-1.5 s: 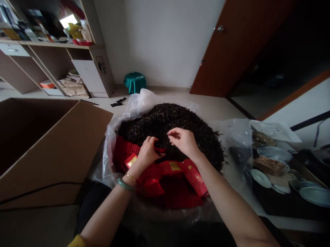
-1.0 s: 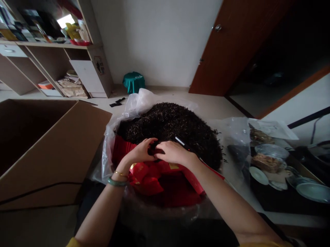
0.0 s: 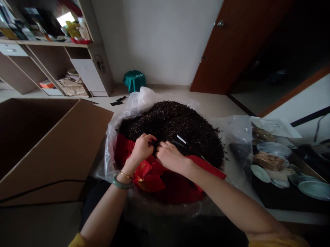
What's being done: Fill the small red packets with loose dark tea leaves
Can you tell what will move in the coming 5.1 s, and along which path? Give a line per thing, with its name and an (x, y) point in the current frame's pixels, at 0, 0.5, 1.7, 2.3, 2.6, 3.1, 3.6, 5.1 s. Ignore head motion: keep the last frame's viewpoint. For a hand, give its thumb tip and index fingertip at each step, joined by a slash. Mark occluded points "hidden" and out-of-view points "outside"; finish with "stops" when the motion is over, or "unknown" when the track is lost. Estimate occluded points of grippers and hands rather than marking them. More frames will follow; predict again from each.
small red tea packet: (154, 152) (162, 150) (164, 150) (171, 150) (173, 154) (174, 157) (170, 157) (166, 150)
left hand: (149, 146)/(156, 141) (163, 157)/(163, 144) (167, 150)/(166, 142) (170, 148)/(167, 140) (171, 149)/(168, 147) (174, 151)/(172, 145) (174, 151)/(172, 152) (176, 151)/(173, 148)
right hand: (158, 156)/(158, 156) (170, 151)/(166, 148) (167, 152)/(168, 152) (173, 147)/(173, 141) (177, 147)/(179, 148) (180, 150)/(183, 153) (174, 151)/(173, 152) (190, 145)/(190, 140)

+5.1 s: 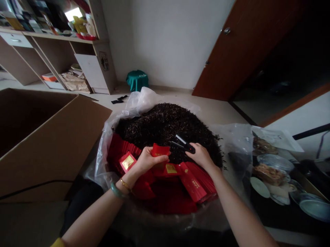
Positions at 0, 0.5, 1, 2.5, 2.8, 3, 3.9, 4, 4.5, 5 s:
small red tea packet: (160, 156) (158, 155) (159, 157) (164, 163) (165, 165) (165, 165) (167, 163) (166, 163) (164, 161) (161, 159)
black handheld heat sealer: (184, 145) (186, 136) (184, 143) (175, 161) (175, 160) (174, 158) (175, 156) (175, 156) (177, 150) (178, 153)
left hand: (171, 157)/(168, 154) (170, 154)/(167, 153) (172, 159)/(167, 155) (175, 173)/(172, 166) (176, 173)/(173, 165) (176, 173)/(173, 165) (174, 171)/(171, 166) (174, 170)/(170, 166) (171, 157)/(169, 155) (164, 148)/(165, 150)
right hand: (187, 151)/(188, 146) (189, 146)/(182, 137) (179, 156)/(181, 137) (175, 167)/(171, 154) (175, 166)/(171, 157) (175, 163)/(172, 157) (177, 160)/(173, 155) (177, 160)/(173, 155) (180, 155)/(178, 146) (180, 153)/(178, 147)

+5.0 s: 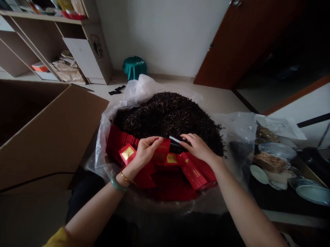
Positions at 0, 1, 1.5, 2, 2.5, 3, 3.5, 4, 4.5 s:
small red tea packet: (161, 150) (146, 157) (145, 152) (144, 146) (144, 146) (144, 146) hidden hidden hidden
small red tea packet: (192, 172) (190, 171) (190, 170) (179, 157) (175, 145) (178, 150) (177, 148) (173, 150) (175, 152)
left hand: (164, 139)/(165, 141) (162, 149)/(166, 148) (161, 151)/(160, 155) (173, 159)/(176, 146) (169, 151)/(169, 148) (172, 154)/(177, 150) (164, 146)/(168, 147) (159, 138)/(163, 142) (165, 153)/(176, 142)
right hand: (180, 143)/(179, 137) (192, 166)/(189, 155) (196, 162)/(190, 159) (186, 151)/(181, 155) (192, 143)/(190, 129) (184, 149)/(182, 148) (177, 154)/(175, 151) (170, 159)/(166, 153) (179, 145)/(167, 141)

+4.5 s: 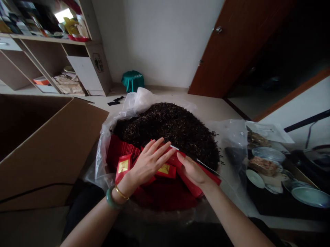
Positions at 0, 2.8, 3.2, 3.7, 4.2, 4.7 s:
small red tea packet: (173, 159) (154, 142) (149, 138) (152, 143) stops
handful of dark tea leaves: hidden hidden (160, 129) (155, 129) (155, 132) (152, 134)
left hand: (165, 160)/(174, 149) (149, 147)/(154, 137) (144, 140)/(151, 131) (150, 140)/(153, 140) (152, 141)/(154, 142) (149, 139)/(151, 140)
right hand: (177, 152)/(166, 148) (148, 151)/(145, 150) (158, 134)/(155, 129) (151, 135)/(150, 126) (156, 137)/(149, 130) (155, 135)/(149, 134)

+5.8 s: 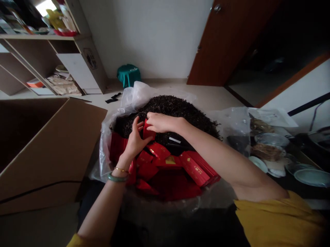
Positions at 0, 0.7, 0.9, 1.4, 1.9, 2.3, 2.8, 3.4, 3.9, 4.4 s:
small red tea packet: (148, 131) (146, 130) (147, 130) (149, 134) (150, 143) (152, 144) (156, 146) (158, 143) (157, 149) (158, 150)
left hand: (152, 137)/(142, 119) (154, 136)/(149, 130) (154, 137)/(149, 129) (157, 138)/(152, 133) (149, 130)/(149, 131) (151, 133)/(148, 135) (154, 135)/(151, 136) (166, 146)/(160, 135) (161, 148)/(161, 138) (164, 149)/(160, 139)
right hand: (148, 128)/(151, 131) (148, 129)/(144, 129) (148, 128)/(142, 127) (152, 131)/(151, 132) (151, 131)/(146, 123) (154, 134)/(155, 129) (158, 138)/(158, 136) (161, 138)/(160, 136) (163, 145)/(162, 146) (162, 146)/(161, 147)

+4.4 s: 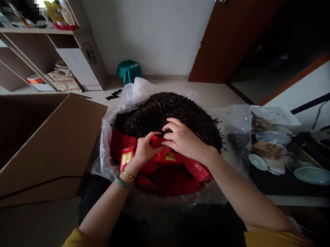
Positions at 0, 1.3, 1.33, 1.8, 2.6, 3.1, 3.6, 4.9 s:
black handheld heat sealer: (176, 140) (176, 140) (176, 140) (176, 140) (176, 139) (166, 136) (166, 135) (183, 136)
left hand: (164, 145)/(160, 135) (167, 142)/(163, 141) (167, 142)/(163, 142) (169, 143)/(163, 146) (167, 141)/(165, 140) (169, 144)/(165, 143) (170, 144)/(166, 143) (162, 136)/(161, 137)
right hand: (162, 142)/(161, 143) (163, 138)/(163, 138) (162, 138)/(163, 138) (162, 138)/(161, 140) (179, 142)/(178, 135) (167, 143)/(163, 135) (167, 139)/(163, 135) (185, 140)/(183, 133)

